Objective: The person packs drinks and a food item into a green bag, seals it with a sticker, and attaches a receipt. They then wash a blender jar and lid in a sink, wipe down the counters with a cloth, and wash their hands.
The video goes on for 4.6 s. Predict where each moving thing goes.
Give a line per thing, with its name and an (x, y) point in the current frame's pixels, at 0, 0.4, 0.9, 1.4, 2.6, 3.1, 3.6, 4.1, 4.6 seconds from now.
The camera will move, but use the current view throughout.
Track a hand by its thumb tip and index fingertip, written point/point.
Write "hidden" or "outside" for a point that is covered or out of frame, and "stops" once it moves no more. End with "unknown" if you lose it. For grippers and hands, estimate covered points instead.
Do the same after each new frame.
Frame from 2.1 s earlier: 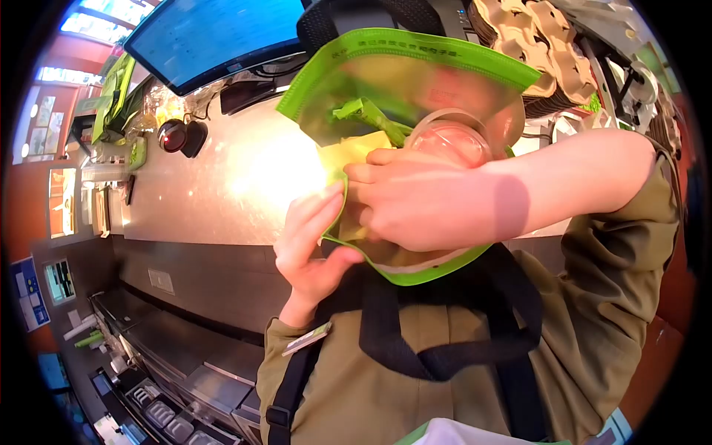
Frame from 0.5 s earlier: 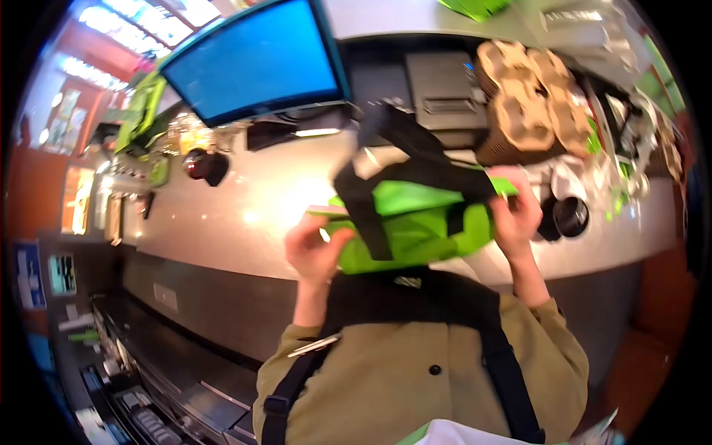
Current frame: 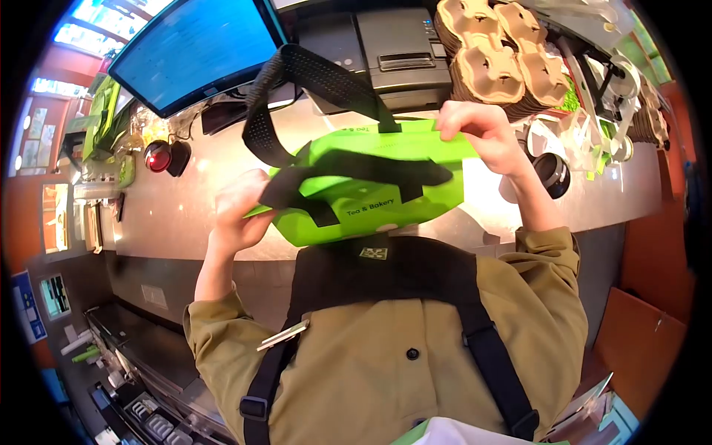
white paper receipt: hidden hidden hidden hidden (555, 146) (621, 157) (633, 125) (614, 120) (633, 145)
strip of sticker backing paper: hidden hidden hidden hidden hidden hidden (626, 124) (635, 111) (648, 121)
left hand: (283, 201)/(285, 183) (266, 213)/(304, 197) (270, 229)/(292, 197) (288, 196)/(287, 186) (296, 336)/(296, 312) (616, 150)/(606, 115) (632, 118)/(632, 119) (630, 138)/(621, 130) (641, 134)/(635, 137)
right hand: (450, 139)/(446, 139) (459, 145)/(452, 149) (464, 139)/(449, 137) (422, 154)/(437, 147) (576, 166)/(577, 168) (623, 170)/(628, 160) (626, 124)/(626, 118) (631, 127)/(630, 125) (639, 155)/(645, 151)

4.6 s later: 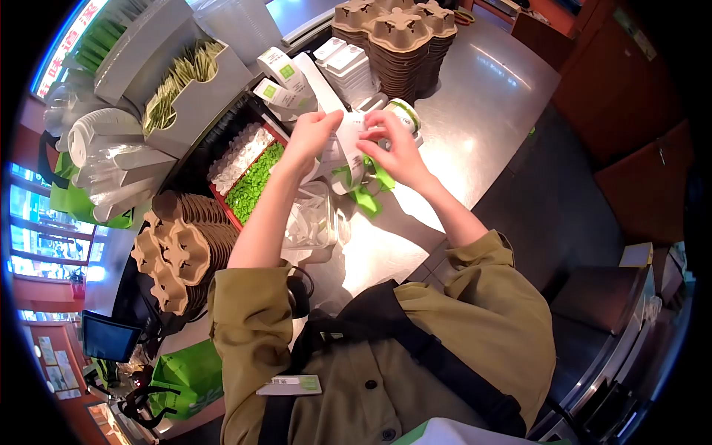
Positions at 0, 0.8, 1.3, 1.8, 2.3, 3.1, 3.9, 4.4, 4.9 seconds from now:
green tote bag with black handles: (187, 378) (187, 378) (187, 378) (187, 378) (187, 378) (184, 373) (153, 384) (79, 314) (75, 268)
white paper receipt: (345, 145) (340, 143) (225, 242) (205, 403) (198, 426) (188, 417) (160, 416) (74, 341) (65, 299)
white and green sealing sticker: hidden (362, 129) (307, 217) (162, 368) (173, 415) (163, 409) (135, 412) (58, 334) hidden
strip of sticker backing paper: (323, 89) (319, 81) (279, 237) hidden hidden hidden hidden hidden hidden
left hand: (342, 112)/(344, 126) (347, 115)/(355, 127) (241, 241)/(226, 222) (193, 394)/(139, 376) (185, 423)/(182, 421) (184, 420)/(169, 417) (176, 418)/(147, 415) (105, 353)/(91, 347) (90, 296)/(77, 314)
right hand: (363, 145)/(367, 124) (376, 154)/(371, 144) (323, 247)/(317, 195) (177, 379)/(146, 354) (167, 414)/(148, 413) (204, 412)/(194, 412) (83, 397)/(83, 390) unknown

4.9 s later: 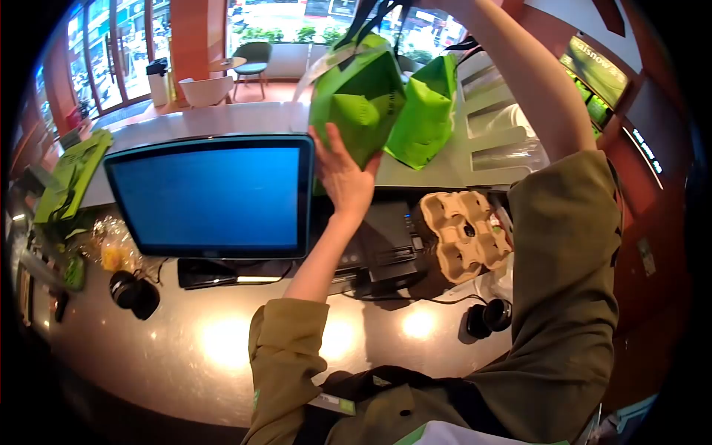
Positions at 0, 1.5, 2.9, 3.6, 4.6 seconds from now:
green tote bag with black handles: (358, 102) (345, 98) (335, 104) (349, 92) (361, 112)
white paper receipt: (311, 80) hidden (309, 68) (329, 88) hidden
white and green sealing sticker: hidden hidden (327, 52) (355, 53) hidden
left hand: (379, 154)/(326, 123) (362, 139)/(306, 120) (159, 331)/(152, 326) (154, 328)/(150, 324) (162, 329)/(161, 323)
right hand: outside (495, 87)/(500, 68) (368, 73)/(384, 58) (412, 80)/(409, 79) (524, 297)/(520, 288)

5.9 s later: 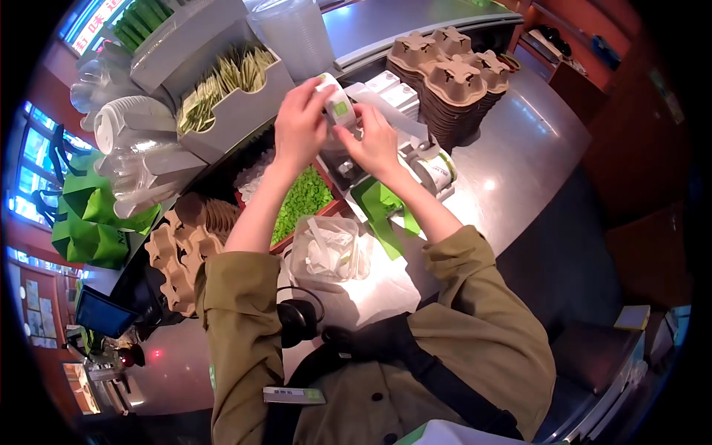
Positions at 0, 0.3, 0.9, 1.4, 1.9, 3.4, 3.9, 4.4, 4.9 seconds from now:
roll of white and green stickers: (336, 106) (338, 115) (334, 114) (327, 102) (341, 114) (320, 113) (335, 121) (344, 138) (317, 115)
strip of sticker backing paper: (392, 113) (392, 113) (392, 113) (369, 154) (481, 241) (362, 205) (359, 200) (395, 246) (309, 294)
left hand: (322, 113)/(333, 90) (331, 111)/(344, 99) (317, 96)/(329, 86) (307, 96)/(325, 78) (329, 106)/(359, 92) (299, 98)/(326, 84) (331, 127)/(329, 124) (345, 131)/(349, 92) (309, 233)/(314, 223)
right hand: (339, 130)/(356, 112) (341, 135)/(354, 111) (335, 134)/(355, 109) (410, 147)/(420, 135) (534, 234)/(545, 217) (355, 160)/(351, 160) (345, 133)/(341, 134) (422, 166)/(420, 175) (391, 217)/(387, 214)

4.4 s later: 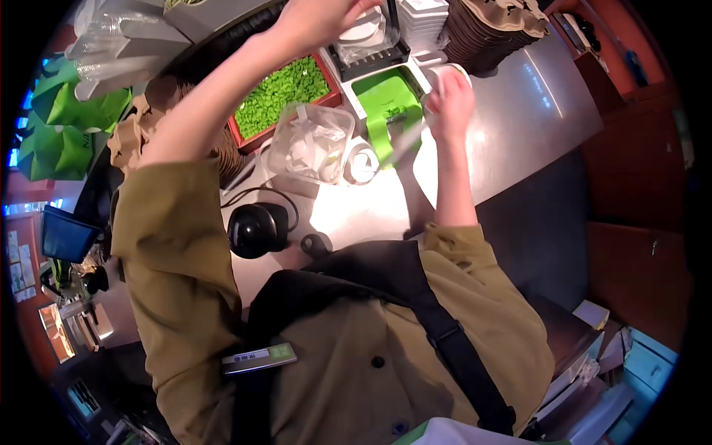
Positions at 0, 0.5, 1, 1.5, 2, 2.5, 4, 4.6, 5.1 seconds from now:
roll of white and green stickers: (362, 22) outside stops
strip of sticker backing paper: (409, 139) (349, 122) (319, 133) (310, 131) (313, 142) (318, 148) (313, 152) hidden hidden
clear plastic tub of paper scraps: (310, 145) (310, 145) (310, 145) (310, 145) (318, 143) (310, 154) (299, 177) (224, 284) outside
left hand: outside (307, 98)/(315, 88) (311, 135)/(310, 127) (301, 121)/(305, 116) (247, 173)/(245, 171) (258, 174)/(259, 173) (222, 188)/(224, 172) (233, 358)/(238, 355) outside
right hand: (444, 70)/(441, 79) (409, 105)/(403, 102) (330, 142)/(319, 132) (318, 148)/(317, 126) (324, 148)/(325, 147) (319, 142)/(323, 144) (318, 142)/(324, 143) (304, 182)/(296, 170) (239, 425)/(230, 427)

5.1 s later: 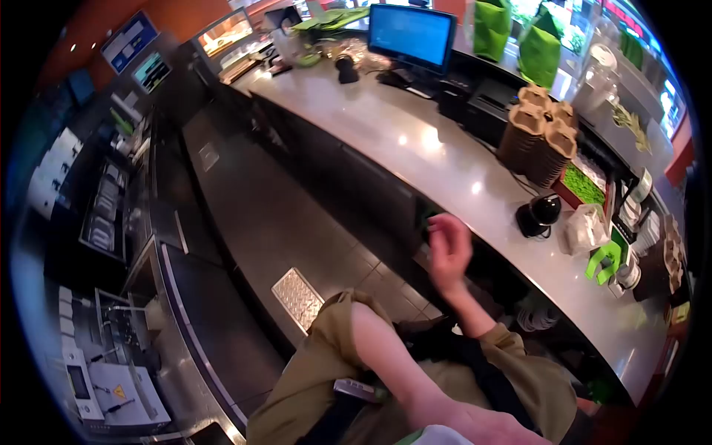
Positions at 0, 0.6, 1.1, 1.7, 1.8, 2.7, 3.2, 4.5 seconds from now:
black blender lid: hidden hidden (199, 443) outside (270, 440) outside outside outside
left hand: outside (151, 411)/(166, 421) (99, 361)/(99, 351) outside outside outside outside outside
right hand: (437, 231)/(437, 219) (206, 374)/(199, 375) (191, 403)/(194, 402) outside outside outside outside outside

